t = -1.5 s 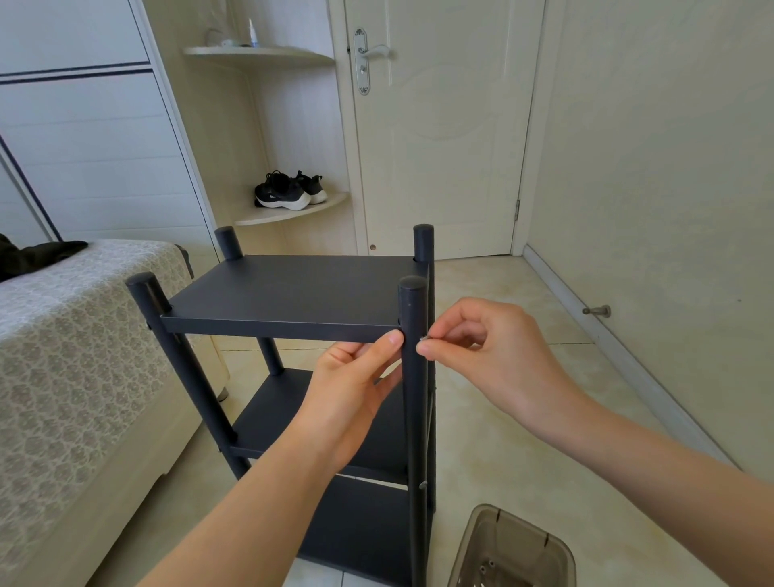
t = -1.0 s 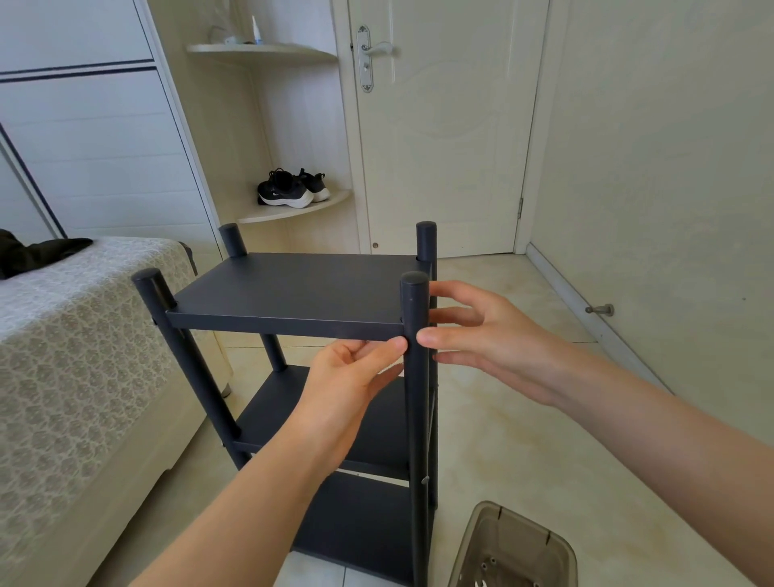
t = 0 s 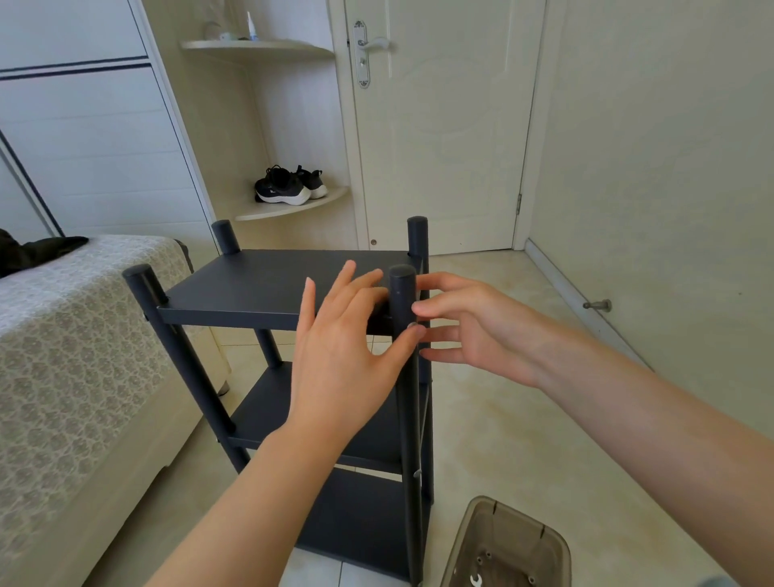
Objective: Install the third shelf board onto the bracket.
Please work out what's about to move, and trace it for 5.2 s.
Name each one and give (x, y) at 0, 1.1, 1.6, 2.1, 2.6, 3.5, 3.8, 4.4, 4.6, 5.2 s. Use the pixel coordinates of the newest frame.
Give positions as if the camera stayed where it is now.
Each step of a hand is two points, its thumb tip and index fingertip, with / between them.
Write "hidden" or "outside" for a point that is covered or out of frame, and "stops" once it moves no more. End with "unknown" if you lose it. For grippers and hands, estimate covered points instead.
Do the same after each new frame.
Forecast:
dark three-tier shelf rack: (324, 399) (338, 407) (349, 403) (379, 399) (389, 395) (378, 404) (369, 415) (341, 416) (339, 416) (316, 376)
translucent brown plastic bin: (507, 554) (507, 554) (507, 554) (502, 569) (505, 563) (532, 515) (548, 526) stops
small metal nut: hidden hidden hidden hidden hidden hidden hidden (458, 403) (430, 395) hidden
left hand: (418, 321)/(398, 294) (415, 320)/(394, 303) (414, 318)/(393, 326) (418, 319)/(407, 322) (421, 320)/(412, 321) (414, 316)/(400, 318) (415, 318)/(398, 314) (421, 320)/(408, 302) (419, 313)/(407, 296) (389, 257)/(379, 255)
right hand: (407, 314)/(396, 290) (474, 494)/(474, 499) (492, 548)/(493, 554) (488, 558)/(483, 551) (486, 548)/(484, 544) (520, 542)/(509, 530) (557, 543)/(551, 542) (457, 393)/(446, 410) (430, 390)/(418, 398) (403, 337)/(388, 350)

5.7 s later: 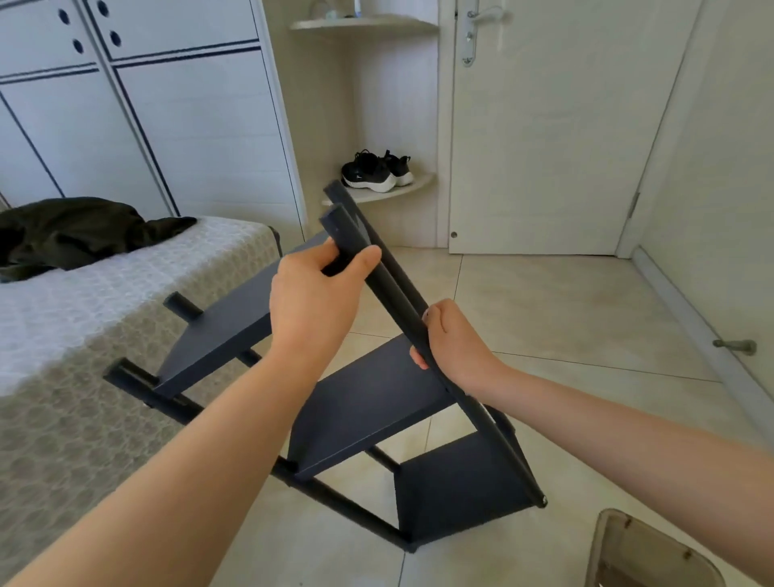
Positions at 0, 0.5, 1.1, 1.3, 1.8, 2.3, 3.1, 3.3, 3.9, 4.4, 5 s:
dark three-tier shelf rack: (363, 405) (348, 439) (390, 487) (393, 494) (396, 493) (392, 504) (394, 495) (391, 492) (368, 489) (361, 489) (368, 490)
left hand: (373, 244)/(373, 263) (264, 329)/(275, 345) (264, 502)/(273, 489) (267, 535)/(276, 524) (266, 563)/(269, 543) (266, 581)/(260, 555) (273, 572)/(279, 486) (272, 567)/(277, 492) (273, 573)/(277, 507) (272, 571)/(276, 513) (273, 583)/(280, 514)
right hand: (428, 310)/(420, 322) (369, 336)/(367, 349) (364, 444)/(363, 449) (366, 466)/(367, 475) (377, 488)/(374, 494) (367, 507)/(366, 518) (356, 502)/(365, 517) (322, 517)/(329, 527) (285, 546)/(277, 550) (275, 546)/(269, 555) (279, 561)/(269, 567)

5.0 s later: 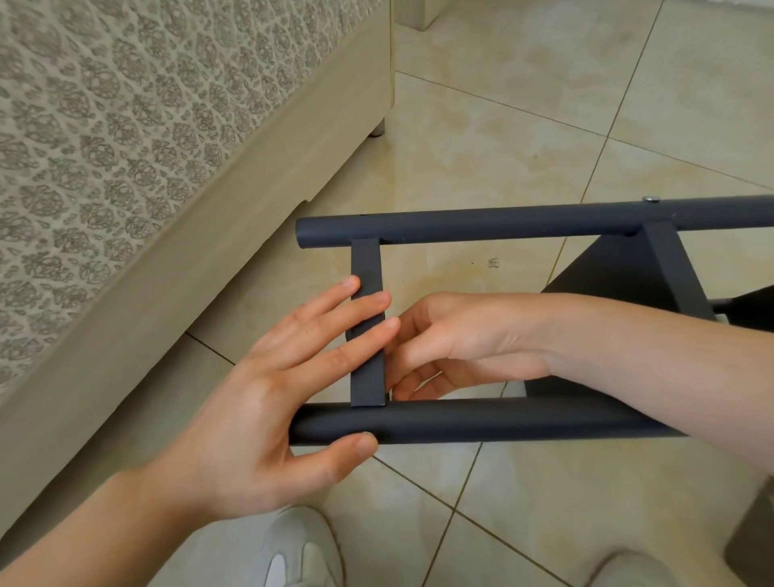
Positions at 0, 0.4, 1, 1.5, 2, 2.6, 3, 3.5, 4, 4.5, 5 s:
dark three-tier shelf rack: (617, 321) (616, 321) (624, 325) (623, 324) (631, 336) (623, 340) (620, 336) stops
left hand: (379, 421)/(392, 312) (382, 419)/(392, 319) (393, 416)/(393, 325) (391, 422)/(391, 327) (393, 435)/(393, 336) stops
right hand: (379, 378)/(362, 384) (378, 390)/(368, 394) (375, 395)/(365, 411) (376, 402)/(368, 417) (378, 409)/(376, 424) (374, 404)/(379, 417) (377, 398)/(377, 411) (375, 404)/(367, 422) (377, 411)/(367, 426) (374, 395)/(372, 427) (375, 401)/(365, 422)

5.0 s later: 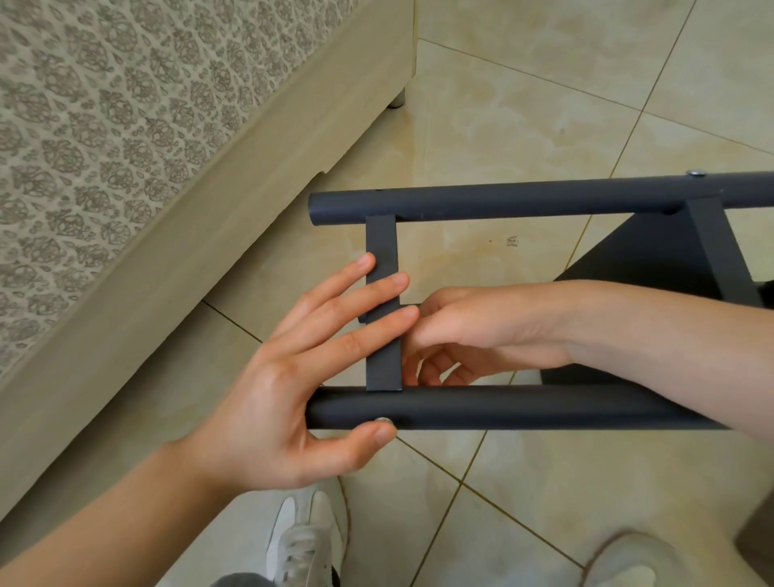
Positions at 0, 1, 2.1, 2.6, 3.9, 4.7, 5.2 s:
dark three-tier shelf rack: (647, 303) (649, 307) (645, 306) (645, 307) (665, 302) (705, 328) outside
silver bolt: (383, 420) (384, 428) (384, 428) (385, 430) (389, 398) (391, 347) (459, 144)
left hand: (411, 393)/(406, 303) (412, 399)/(407, 309) (412, 399)/(407, 308) (410, 400)/(405, 311) (404, 390)/(410, 292) (369, 342)/(377, 305) (438, 52)/(446, 139)
right hand: (389, 367)/(378, 388) (388, 380)/(375, 395) (389, 382)/(379, 398) (394, 384)/(374, 393) (426, 352)/(402, 373) (591, 353)/(547, 322) (761, 214)/(670, 187)

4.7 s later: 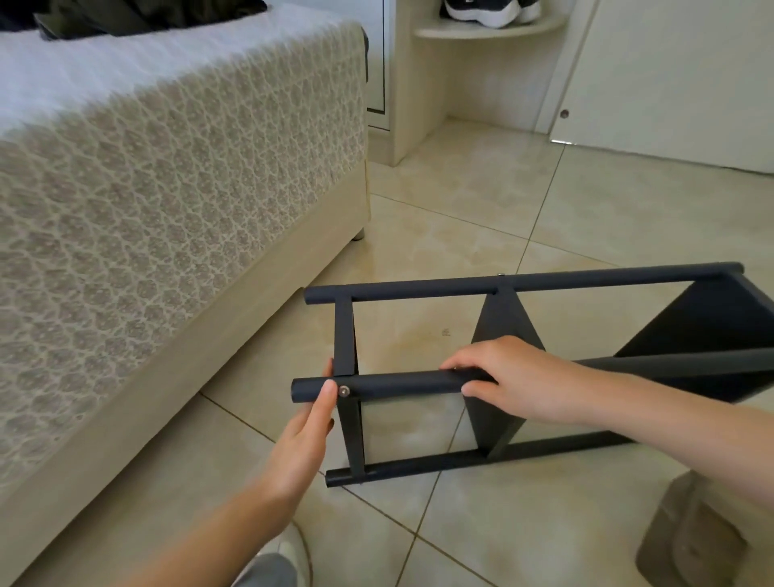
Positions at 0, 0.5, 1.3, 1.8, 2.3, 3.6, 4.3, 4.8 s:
dark three-tier shelf rack: (505, 366) (517, 329) (542, 198) (725, 220) (734, 309) (772, 286) (713, 300) (743, 290)
silver bolt: (345, 391) (364, 285) outside outside hidden (599, 50) (621, 45) (614, 55)
left hand: (329, 379)/(338, 371) (347, 262)/(359, 283) outside outside outside outside outside outside
right hand: (457, 387)/(436, 372) (489, 308)/(462, 298) (589, 125)/(572, 86) outside outside outside outside outside

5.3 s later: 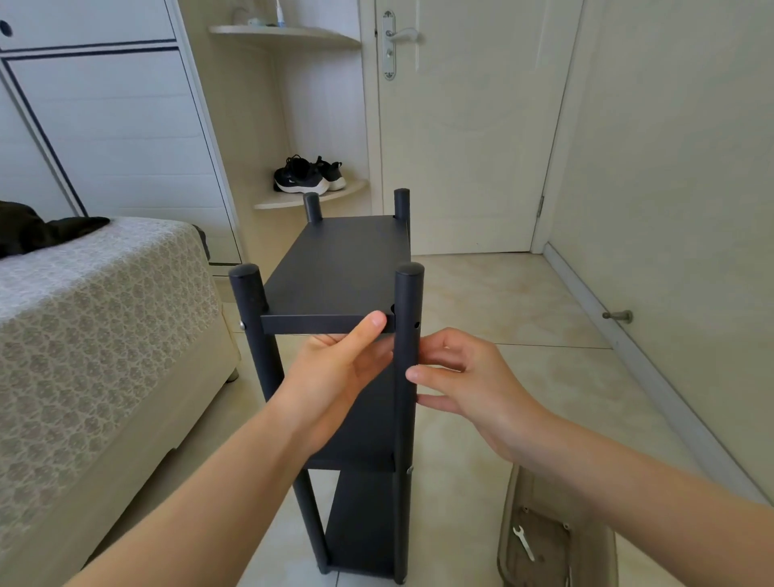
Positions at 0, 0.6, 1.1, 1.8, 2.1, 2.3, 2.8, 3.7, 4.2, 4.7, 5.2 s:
dark three-tier shelf rack: (353, 399) (362, 403) (372, 402) (374, 404) (371, 405) (372, 406) (377, 407) (390, 390) (390, 394) (370, 407) (349, 411)
translucent brown plastic bin: (556, 533) (556, 533) (556, 533) (556, 533) (550, 536) (521, 560) (503, 567) stops
silver bolt: hidden (574, 577) (574, 577) (574, 577) (574, 577) (574, 577) (574, 577) hidden hidden (499, 493) (470, 391)
left hand: (383, 313)/(411, 314) (404, 338)/(401, 318) (403, 335)/(398, 311) (399, 339)/(397, 312) (397, 340)/(397, 310) (397, 339)/(397, 312) (396, 340)/(393, 316) (393, 337)/(400, 317) (393, 336)/(389, 318) (410, 346)/(407, 326) (400, 362)/(397, 341)
right hand: (406, 369)/(406, 355) (404, 373)/(407, 363) (470, 422)/(468, 414) (500, 543)/(522, 558) (496, 565)/(510, 576) outside/(471, 579) outside outside/(493, 585) outside/(482, 567) (501, 498)/(505, 497) (480, 382)/(474, 379)

